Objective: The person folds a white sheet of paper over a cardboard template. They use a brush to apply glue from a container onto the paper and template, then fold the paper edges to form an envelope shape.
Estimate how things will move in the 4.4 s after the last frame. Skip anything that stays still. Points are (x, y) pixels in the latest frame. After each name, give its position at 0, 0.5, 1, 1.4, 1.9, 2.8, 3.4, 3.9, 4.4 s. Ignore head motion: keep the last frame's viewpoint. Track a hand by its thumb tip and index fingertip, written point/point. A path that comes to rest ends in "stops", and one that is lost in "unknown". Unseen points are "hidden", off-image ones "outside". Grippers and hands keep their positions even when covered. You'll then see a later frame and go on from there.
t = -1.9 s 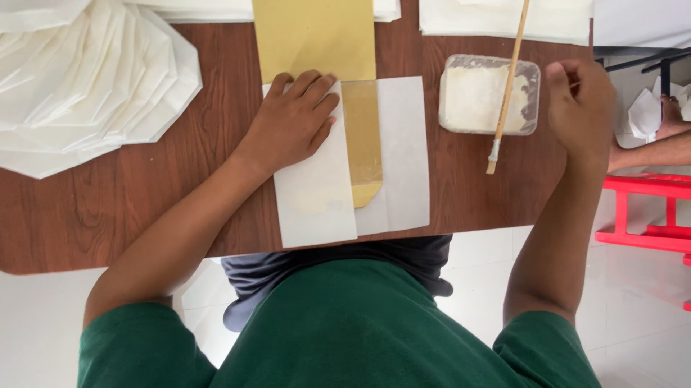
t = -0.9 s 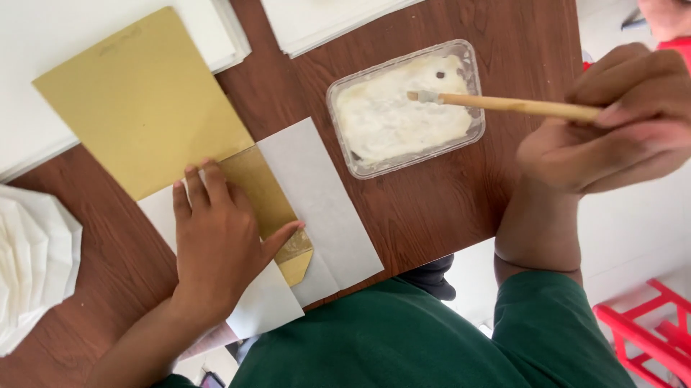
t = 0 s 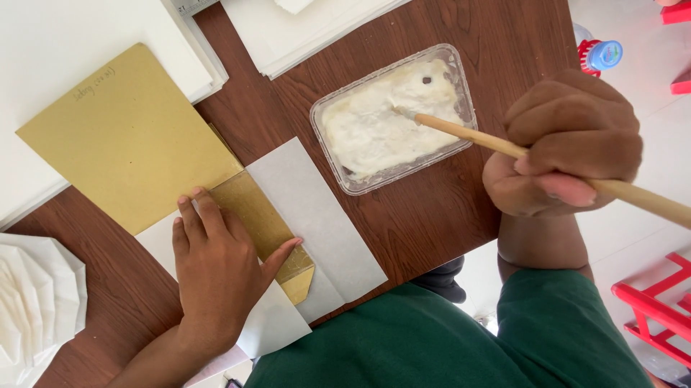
long wooden-handled glue brush: (534, 158) (554, 157) (550, 158) (544, 168) (563, 159) (578, 99) outside (250, 201) (264, 192)
left hand: (301, 237)/(212, 213) (301, 237)/(211, 215) (301, 236)/(216, 218) (303, 236)/(216, 221) (302, 236)/(217, 223) (301, 237)/(222, 226) (241, 228)/(219, 229) (251, 266)/(200, 210) (248, 271)/(194, 199)
right hand: (572, 195)/(526, 162) (647, 204)/(577, 162) (634, 207)/(565, 161) (627, 218)/(552, 170) (658, 212)/(585, 164) (567, 95)/(522, 87) outside/(620, 18) (255, 168)/(280, 153) (267, 183)/(277, 169)

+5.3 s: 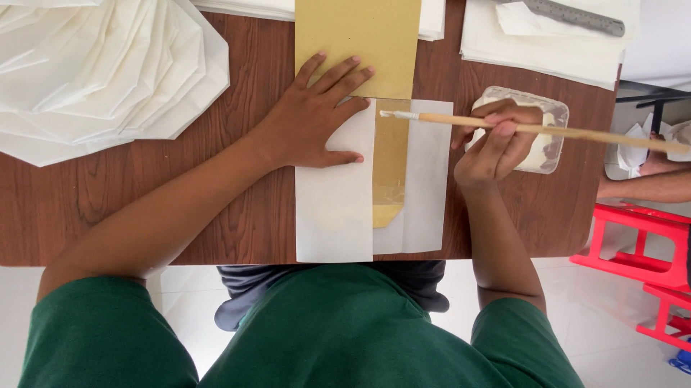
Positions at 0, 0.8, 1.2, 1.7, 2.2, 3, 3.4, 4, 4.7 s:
long wooden-handled glue brush: (534, 128) (498, 151) (464, 193) (481, 156) (473, 146) (479, 155) (471, 123) (457, 180) (460, 167)
left hand: (362, 160)/(365, 103) (373, 143)/(352, 108) (367, 161)/(352, 108) (364, 178)/(353, 108) (364, 180)/(351, 107) (362, 180)/(353, 106) (361, 181)/(349, 109) (361, 179)/(355, 104) (362, 180)/(354, 105)
right hand: (507, 121)/(490, 118) (491, 150)/(476, 140) (441, 180)/(442, 177) (465, 157)/(453, 153) (448, 137)/(443, 132) (458, 156)/(440, 157) (458, 120)/(446, 125) (438, 169)/(438, 160) (436, 154)/(428, 150)

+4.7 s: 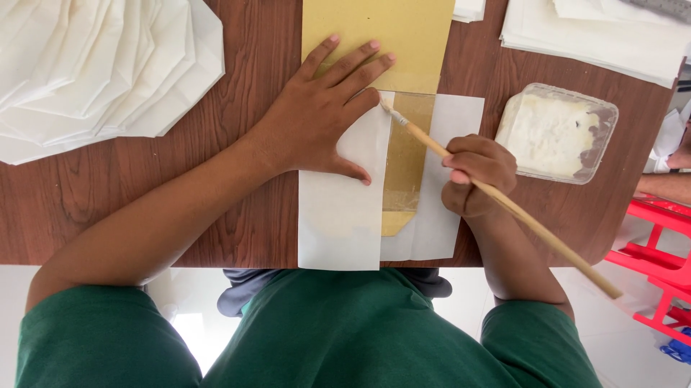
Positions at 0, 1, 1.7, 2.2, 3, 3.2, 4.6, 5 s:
long wooden-handled glue brush: (486, 188) (495, 181) (468, 199) (483, 195) (502, 151) (473, 207) (486, 220) (503, 143)
right hand: (459, 172)/(449, 161) (462, 164)/(457, 151) (445, 185)/(443, 171) (458, 181)/(450, 170) (480, 150)/(460, 150) (451, 196)/(446, 184) (451, 211)/(438, 201) (466, 150)/(448, 159)

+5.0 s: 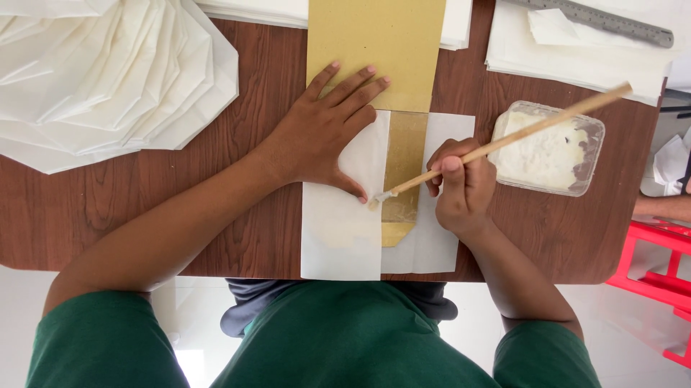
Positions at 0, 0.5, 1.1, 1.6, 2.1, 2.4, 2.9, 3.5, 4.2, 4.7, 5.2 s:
long wooden-handled glue brush: (486, 150) (463, 234) (496, 202) (552, 160) outside outside outside outside (657, 165) (532, 149) (481, 146)
left hand: (367, 207)/(365, 115) (368, 207)/(366, 116) (368, 208)/(367, 117) (372, 201)/(370, 123) (443, 159)/(432, 110) (504, 203)/(589, 115) (497, 193)/(573, 113) (493, 196)/(564, 119) unknown
right hand: (451, 156)/(438, 167) (434, 222)/(431, 209) (463, 195)/(449, 185) (537, 167)/(498, 174) outside/(676, 140) outside/(662, 146) (690, 162)/(641, 173) outside/(655, 170) outside/(673, 181) (533, 134)/(534, 145) (458, 149)/(460, 157)

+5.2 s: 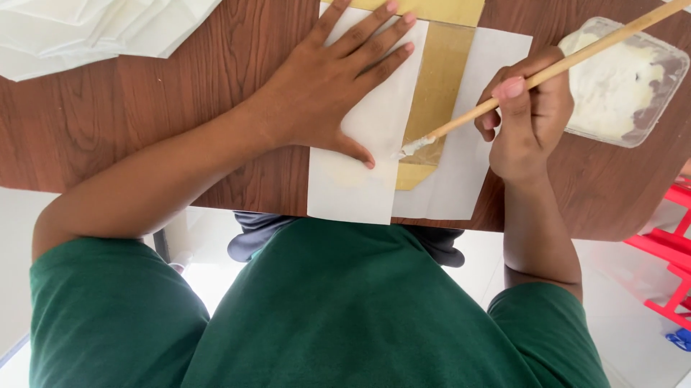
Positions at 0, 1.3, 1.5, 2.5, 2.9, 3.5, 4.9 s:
long wooden-handled glue brush: (540, 77) (505, 217) (519, 181) (517, 161) (500, 208) (509, 197) (531, 161)
right hand: (510, 78)/(506, 91) (455, 199)/(459, 185) (459, 180)/(457, 183) (475, 154)/(468, 160) (444, 193)/(443, 185) (462, 170)/(466, 173) (477, 152)/(474, 166)

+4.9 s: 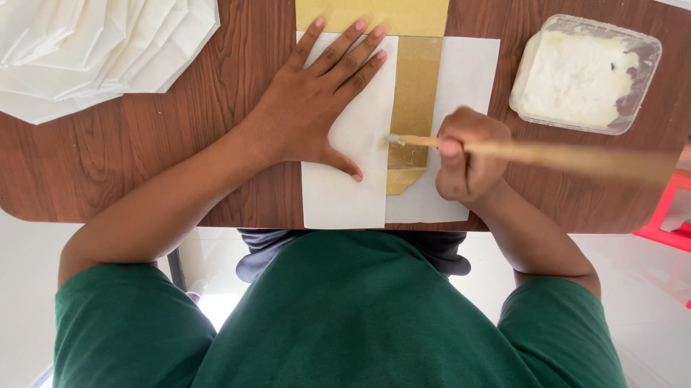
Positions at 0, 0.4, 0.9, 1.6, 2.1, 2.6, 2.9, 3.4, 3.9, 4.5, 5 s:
long wooden-handled glue brush: (502, 150) (476, 192) (467, 217) (481, 145) (505, 177) (488, 179) (473, 205) (513, 167) (467, 121) outside outside
left hand: (364, 184)/(386, 50) (363, 184)/(385, 50) (364, 184)/(384, 50) (366, 186)/(385, 51) (363, 186)/(383, 51) (365, 187)/(384, 51) (365, 186)/(385, 50) (363, 187)/(385, 53) (366, 190)/(388, 51) (411, 159)/(453, 67) (555, 143)/(639, 28)
right hand: (447, 145)/(453, 161) (421, 186)/(420, 186) (413, 201)/(416, 199) (424, 171)/(421, 180) (473, 171)/(463, 177) (423, 199)/(428, 206) (415, 196)/(413, 194) (449, 174)/(449, 185) (416, 171)/(409, 175) outside outside

